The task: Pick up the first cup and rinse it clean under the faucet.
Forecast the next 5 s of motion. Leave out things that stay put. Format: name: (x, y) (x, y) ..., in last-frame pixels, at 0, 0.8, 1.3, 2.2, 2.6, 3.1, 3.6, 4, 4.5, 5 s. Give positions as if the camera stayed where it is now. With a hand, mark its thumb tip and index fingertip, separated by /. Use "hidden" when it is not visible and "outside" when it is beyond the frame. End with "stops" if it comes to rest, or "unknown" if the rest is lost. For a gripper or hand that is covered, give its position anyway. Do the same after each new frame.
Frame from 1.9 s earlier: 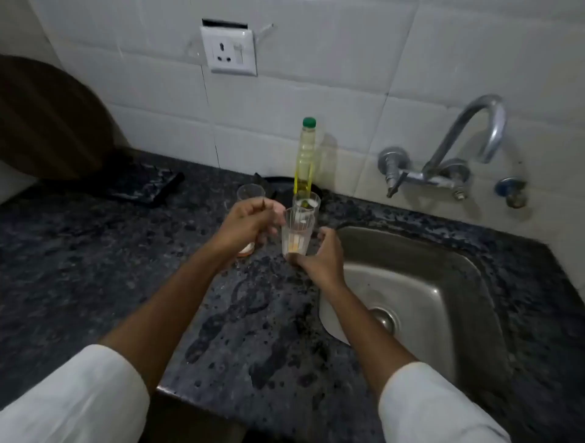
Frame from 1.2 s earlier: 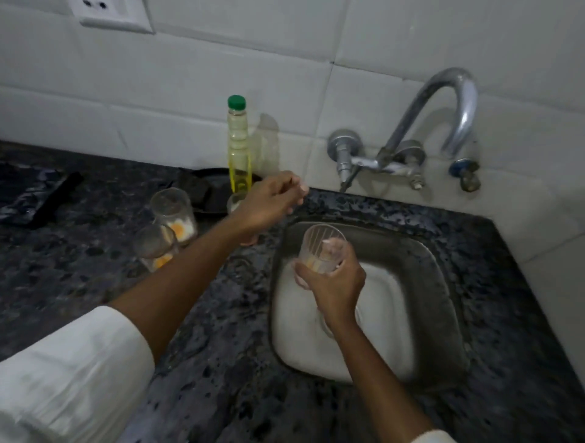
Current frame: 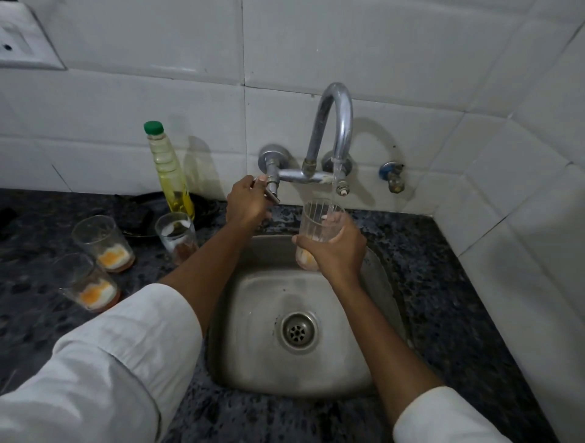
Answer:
clear ribbed glass cup: (317, 235) (318, 239) (310, 249) (315, 252) (317, 248) (311, 236) (315, 240) (299, 244) (307, 233) (309, 233)
left hand: (260, 175)/(266, 191) (297, 234)/(320, 244) (302, 226)/(308, 238) (305, 237)/(316, 246) (305, 233)/(313, 246) (301, 226)/(306, 232) (299, 225)/(315, 238) (313, 247)/(297, 238) (317, 233)/(290, 208) (295, 220)/(310, 229)
right hand: (295, 237)/(325, 222) (321, 260)/(322, 233) (309, 273)/(306, 267) (304, 268)/(303, 266) (301, 262)/(304, 265) (298, 240)/(294, 246) (304, 257)/(305, 252) (325, 243)/(309, 247) (331, 238)/(318, 240) (300, 253)/(291, 250)

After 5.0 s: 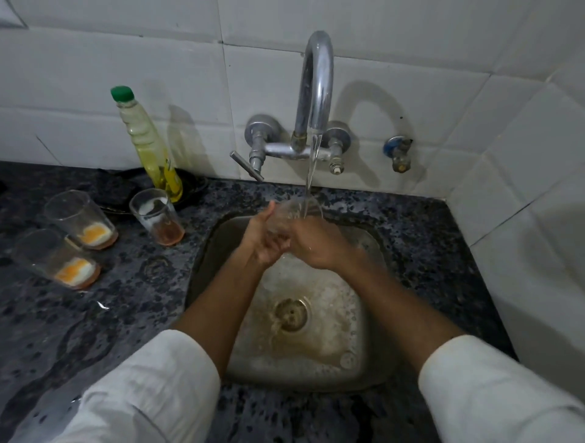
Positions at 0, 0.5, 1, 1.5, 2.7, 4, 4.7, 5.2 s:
clear ribbed glass cup: (295, 216) (302, 217) (301, 213) (295, 214) (292, 224) (288, 244) (299, 236) (304, 217)
left hand: (281, 201)/(298, 211) (288, 201)/(302, 215) (285, 209)/(303, 217) (283, 205)/(301, 214) (304, 216)/(285, 203) (304, 245)/(309, 227) (322, 229)/(310, 212) (323, 234)/(305, 209)
right hand: (282, 237)/(274, 234) (291, 236)/(286, 230) (280, 220)/(282, 235) (276, 217)/(273, 229) (313, 237)/(303, 235) (292, 206)/(297, 222) (302, 196)/(305, 213) (308, 193)/(306, 210)

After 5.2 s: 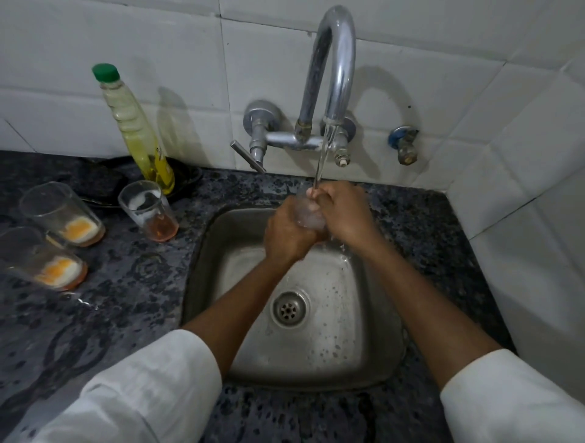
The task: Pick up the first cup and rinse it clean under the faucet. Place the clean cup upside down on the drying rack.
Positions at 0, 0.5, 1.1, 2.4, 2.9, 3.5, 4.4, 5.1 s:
clear ribbed glass cup: (309, 212) (305, 218) (275, 223) (238, 279) (156, 310) outside outside outside
left hand: (329, 230)/(309, 203) (321, 247)/(302, 213) (285, 247)/(273, 206) (280, 267)/(263, 225) (72, 272)/(86, 249) outside outside outside
right hand: (315, 187)/(312, 204) (310, 185)/(313, 209) (295, 234)/(288, 232) (233, 286)/(245, 242) (166, 306)/(189, 248) outside outside outside

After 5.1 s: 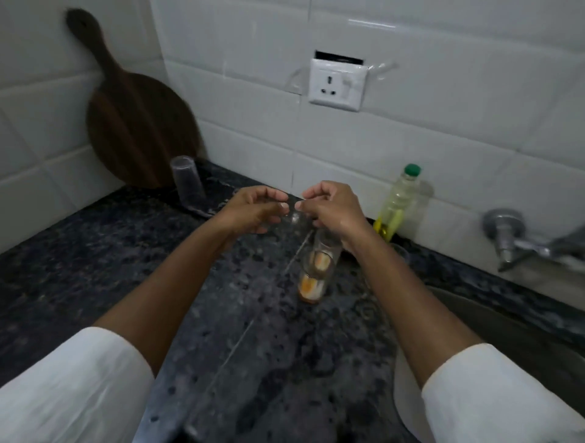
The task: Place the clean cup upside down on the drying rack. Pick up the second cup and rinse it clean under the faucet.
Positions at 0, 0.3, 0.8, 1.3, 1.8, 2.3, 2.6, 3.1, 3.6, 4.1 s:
clear glass cup: (314, 278) (314, 278) (317, 274) (502, 327) (561, 342) (554, 335) (562, 340) (545, 336) (538, 325) (537, 334)
metal faucet lever handle: (515, 262) (515, 262) (515, 262) (515, 262) (531, 252) (512, 264) (509, 263) (509, 258) stops
left hand: (288, 207)/(288, 201) (321, 239)/(322, 233) (294, 230)/(297, 224) (483, 272)/(475, 253) (564, 247)/(523, 260) (517, 235)/(516, 256) (517, 233)/(509, 254) (528, 326)/(564, 341) (530, 319)/(544, 331) (531, 325)/(556, 339)
right hand: (295, 205)/(303, 199) (334, 270)/(351, 257) (294, 273)/(320, 264) (477, 318)/(517, 320) (547, 332)/(583, 331) (539, 328)/(572, 325) (546, 334)/(584, 338) (547, 331)/(583, 329) (539, 326)/(523, 328) (535, 332)/(525, 334)

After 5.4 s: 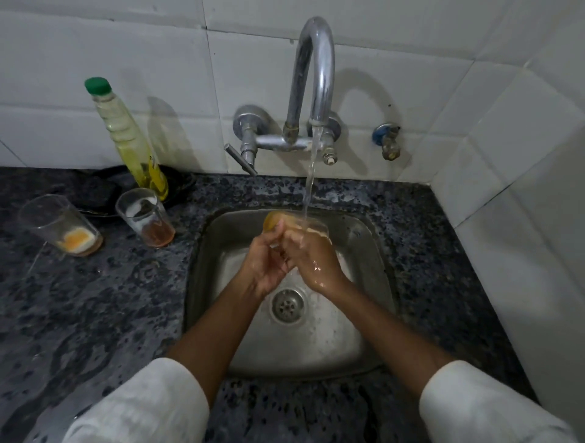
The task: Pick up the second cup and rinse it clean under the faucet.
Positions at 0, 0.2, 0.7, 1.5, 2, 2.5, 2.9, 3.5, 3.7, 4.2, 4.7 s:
clear glass cup: (295, 227) (296, 238) (297, 234) (296, 234) (297, 240) (294, 226) (295, 225) (295, 218) (289, 205) (294, 210) (297, 209)
left hand: (288, 223)/(302, 230) (282, 221)/(305, 236) (318, 247)/(297, 215) (284, 231)/(302, 234) (287, 222)/(297, 235) (282, 220)/(301, 227) (287, 223)/(300, 228) (278, 200)/(300, 214) (277, 196)/(294, 201) (281, 194)/(297, 205) (284, 199)/(302, 208)
right hand: (289, 238)/(281, 245) (289, 254)/(285, 246) (314, 239)/(299, 239) (283, 239)/(272, 232) (294, 262)/(296, 258) (281, 226)/(275, 240) (285, 224)/(273, 230) (286, 236)/(291, 237) (277, 207)/(269, 218) (279, 231)/(283, 232) (281, 218)/(281, 226)

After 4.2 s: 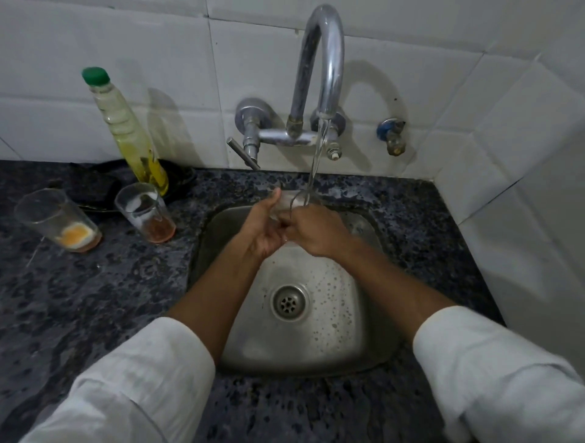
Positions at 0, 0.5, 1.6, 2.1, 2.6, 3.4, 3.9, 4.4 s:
clear glass cup: (297, 206) (300, 205) (295, 205) (306, 209) (288, 228) (304, 215) stops
left hand: (284, 190)/(301, 201) (287, 195)/(306, 204) (289, 198)/(306, 204) (301, 222)/(296, 195) (299, 235)/(310, 214) (327, 219)/(313, 195) (320, 227)/(317, 201) (312, 241)/(318, 222)
right hand: (283, 227)/(286, 228) (285, 214)/(285, 222) (280, 210)/(276, 221) (320, 194)/(305, 199) (301, 210)/(308, 222) (303, 180)/(308, 199) (301, 180)/(306, 201) (305, 183)/(310, 204)

